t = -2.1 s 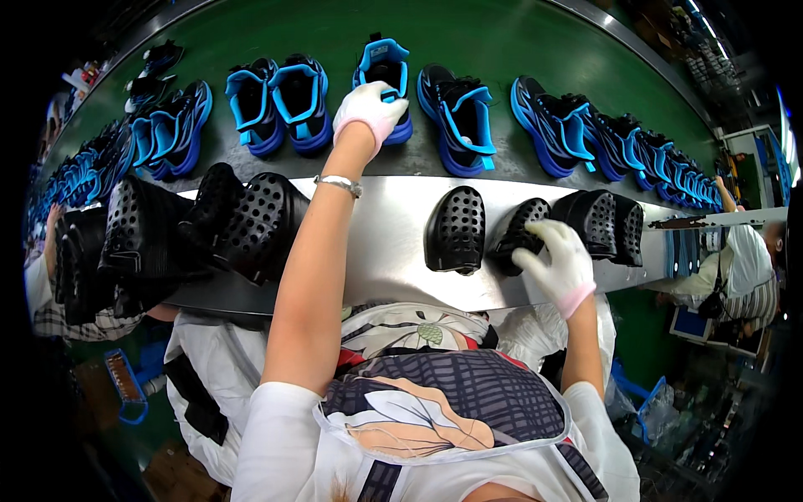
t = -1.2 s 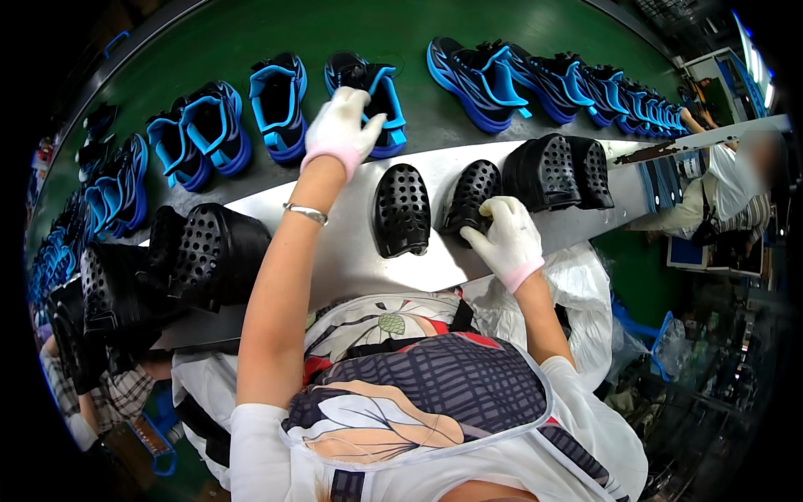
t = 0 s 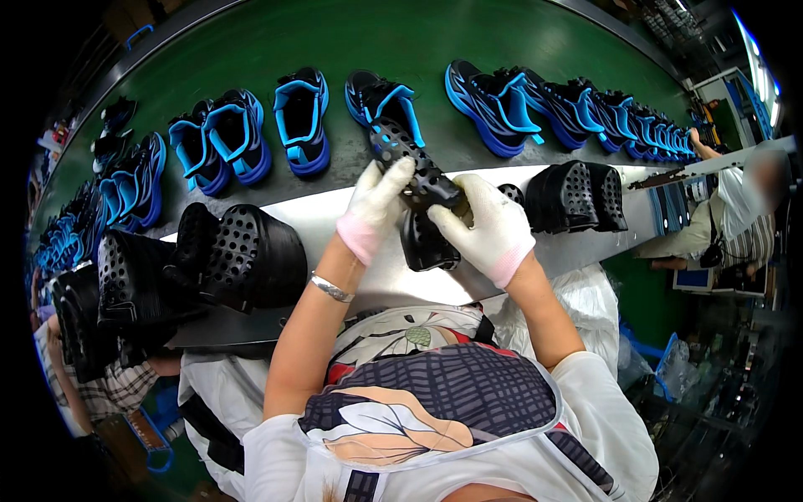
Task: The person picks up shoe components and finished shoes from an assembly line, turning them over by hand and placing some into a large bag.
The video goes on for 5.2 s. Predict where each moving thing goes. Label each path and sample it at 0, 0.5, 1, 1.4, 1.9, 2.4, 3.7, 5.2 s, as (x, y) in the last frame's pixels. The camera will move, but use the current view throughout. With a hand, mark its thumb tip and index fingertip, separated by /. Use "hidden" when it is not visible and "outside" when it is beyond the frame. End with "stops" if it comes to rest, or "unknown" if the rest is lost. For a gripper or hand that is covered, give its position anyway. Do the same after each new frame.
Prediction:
black and blue sneaker: (384, 110) (377, 111) (368, 111) (372, 110) (368, 109) (354, 127) stops
black perforated shoe insert: (412, 166) (425, 138) hidden hidden hidden hidden hidden hidden
tall stack of black shoe inserts: (193, 241) (193, 241) (193, 241) (193, 241) (193, 241) (209, 243) (306, 280) (328, 303)
tall stack of black shoe inserts: (253, 257) (253, 257) (253, 257) (253, 257) (253, 257) (266, 250) (371, 247) (405, 228)
left hand: (403, 158)/(419, 156) (418, 173)/(403, 142) (415, 161)/(402, 159) (414, 165)/(403, 162) (418, 167)/(403, 158) (204, 242)/(178, 224) (273, 260)/(250, 247) (291, 298)/(282, 297)
right hand: (433, 211)/(451, 191) (441, 144)/(465, 151) (380, 128)/(391, 120) (378, 111)/(386, 108) (373, 115)/(387, 116) (299, 271)/(287, 216) (403, 279)/(385, 215) (360, 311)/(349, 247)

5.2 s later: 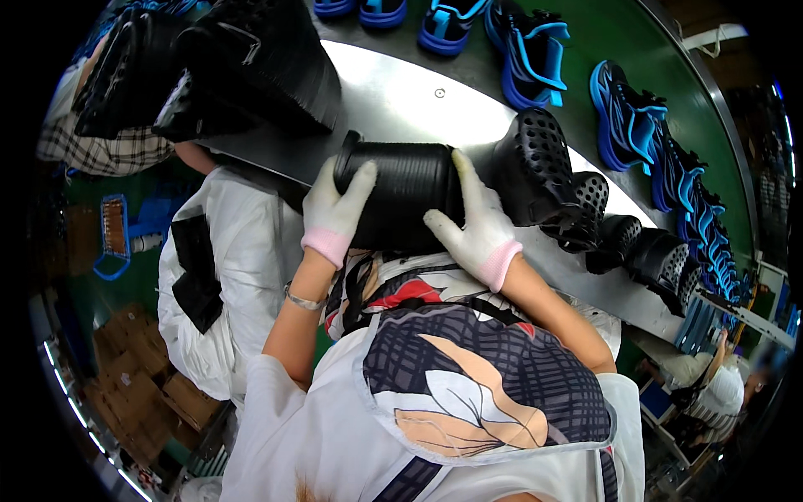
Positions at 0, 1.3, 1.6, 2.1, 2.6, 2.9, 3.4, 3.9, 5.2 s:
tall stack of black shoe inserts: (401, 195) (408, 122) (423, 129) (429, 166) (485, 165) (509, 170) (507, 166) (519, 171) (500, 206)
tall stack of black shoe inserts: (532, 166) (532, 166) (532, 166) (537, 173) hidden hidden hidden hidden (583, 210)
left hand: (370, 166)/(354, 161) (390, 177)/(398, 162) (395, 174)/(395, 155) (402, 170)/(412, 153) (434, 160)/(431, 151) (467, 145)/(449, 155) (468, 149)/(443, 151) (464, 173)/(462, 155) (445, 217)/(455, 215)
right hand: (432, 221)/(460, 155) (414, 220)/(430, 180) (421, 213)/(427, 185) (566, 161)/(564, 138) (503, 229)/(508, 147) (532, 213)/(538, 151) (527, 213)/(546, 159) (538, 220)/(549, 166) (518, 268)/(523, 222)

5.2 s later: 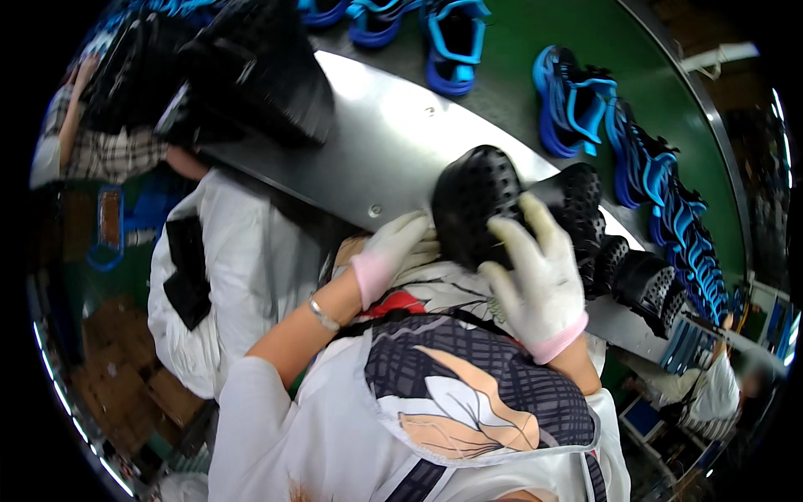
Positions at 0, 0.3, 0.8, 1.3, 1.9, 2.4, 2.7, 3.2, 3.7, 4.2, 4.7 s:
black and blue sneaker: (380, 19) (380, 19) (380, 19) (416, 16) stops
tall stack of black shoe inserts: (479, 211) (463, 200) (448, 203) (417, 178) (404, 189) (433, 217) (440, 212) (295, 221) (240, 266) hidden hidden
left hand: (423, 219)/(435, 219) (418, 213)/(429, 208) (392, 136)/(387, 109) (400, 36)/(384, 10) (387, 201)/(391, 190) (383, 225)/(398, 240) (384, 213)/(401, 216) (246, 255)/(266, 230) (211, 299)/(203, 300) (256, 258)/(229, 231) (242, 254)/(212, 234)
right hand: (492, 269)/(496, 222) (484, 261)/(497, 217) (469, 267)/(486, 220) (459, 255)/(470, 210) (468, 260)/(477, 217) (475, 269)/(481, 229) (501, 249)/(504, 211) (334, 247)/(324, 202) (266, 260)/(237, 240) (270, 247)/(262, 224) (322, 244)/(326, 229)

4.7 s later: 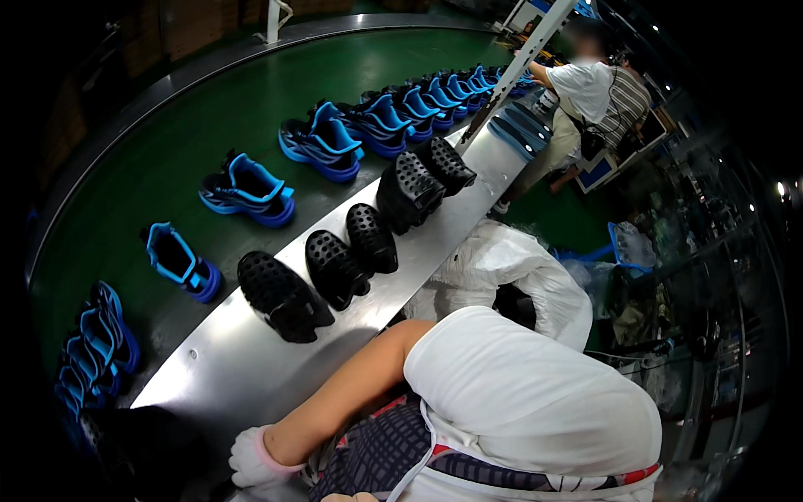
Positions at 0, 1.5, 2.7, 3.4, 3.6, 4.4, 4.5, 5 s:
tall stack of black shoe inserts: (284, 295) (240, 327) (181, 346) hidden hidden hidden hidden hidden
left hand: outside (229, 347)/(244, 343) (166, 361)/(185, 352) unknown
right hand: (262, 485)/(254, 475) (241, 358)/(209, 319) (173, 355)/(177, 311) unknown

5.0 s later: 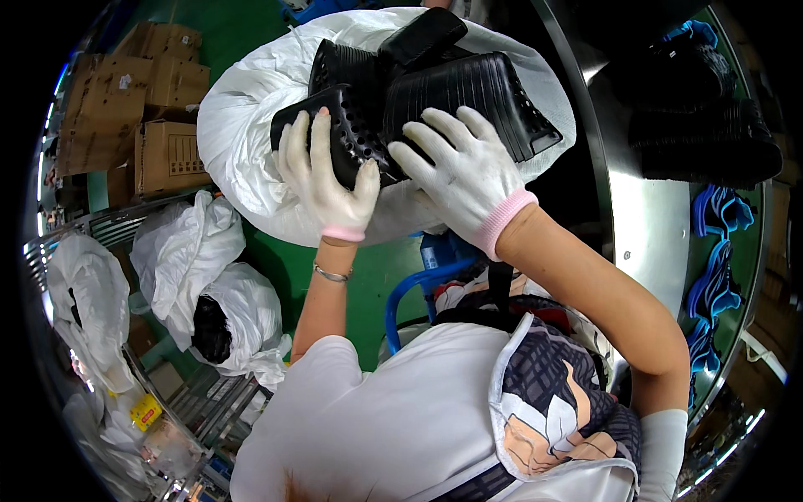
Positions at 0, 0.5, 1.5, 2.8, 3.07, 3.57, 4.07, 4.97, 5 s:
tall stack of black shoe inserts: (469, 110) (467, 114) (534, 148) stops
short stack of black shoe inserts: (623, 360) (623, 360) (623, 360) (640, 358) (639, 343) (642, 354) (656, 372) stops
short stack of black shoe inserts: (618, 391) (618, 391) (618, 391) (637, 396) (642, 383) (641, 393) stops
black perforated shoe insert: hidden hidden hidden hidden hidden (645, 357) (670, 359) (697, 342) (700, 340)
left hand: (369, 158)/(324, 113) (358, 165)/(307, 119) (709, 251)/(724, 236) (631, 364)/(647, 361) (634, 348)/(645, 340) (636, 345)/(644, 342) (693, 337)/(679, 337) (696, 315)/(699, 300) (694, 315)/(700, 302)
right hand: (424, 172)/(408, 144) (450, 183)/(437, 157) (608, 379)/(614, 369) (632, 391)/(637, 395) (633, 372)/(641, 377) (621, 365)/(631, 367) (649, 381)/(665, 382) (692, 361)/(678, 371) (696, 357)/(682, 367)

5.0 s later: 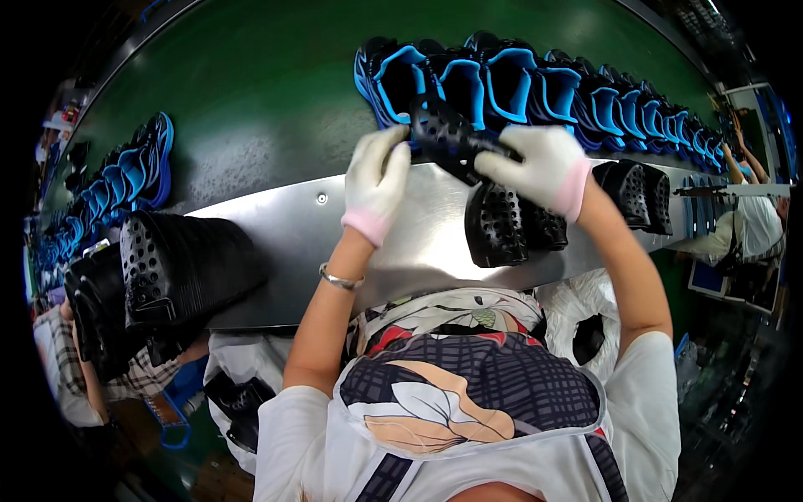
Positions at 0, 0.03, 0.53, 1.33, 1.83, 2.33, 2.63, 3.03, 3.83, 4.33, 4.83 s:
black and blue sneaker: (391, 85) (392, 83) (388, 80) (376, 79) (314, 82) (303, 85) stops
black and blue sneaker: (457, 83) (457, 83) (457, 83) (457, 83) (457, 83) (404, 94) (384, 93) (379, 86) (392, 76) stops
short stack of black shoe inserts: (545, 226) (545, 226) (545, 226) (545, 226) (545, 226) (540, 203) (530, 205) (529, 205) (541, 203) stops
black perforated shoe insert: (454, 142) (452, 134) (403, 84) hidden hidden hidden hidden hidden hidden hidden hidden
black perforated shoe insert: hidden hidden hidden hidden (549, 199) (541, 199) (526, 200) (529, 201) (447, 163) (405, 164) (405, 154)
left hand: (409, 148)/(397, 129) (412, 147)/(400, 125) (407, 128)/(413, 117) (400, 143)/(398, 139) (314, 119)/(308, 95) (412, 133)/(408, 116) (396, 122)/(394, 112) (392, 113)/(385, 105) (394, 131)/(430, 114) (417, 169)/(424, 134) (419, 169)/(415, 126)
right hand: (479, 164)/(510, 166) (475, 153)/(506, 155) (405, 90)/(426, 88) (382, 84)/(397, 82) (584, 190)/(582, 181) (543, 250)/(553, 228) (523, 249)/(533, 229) (517, 246)/(528, 226) (483, 242)/(498, 206) (648, 132)/(661, 97) (450, 200)/(461, 169)

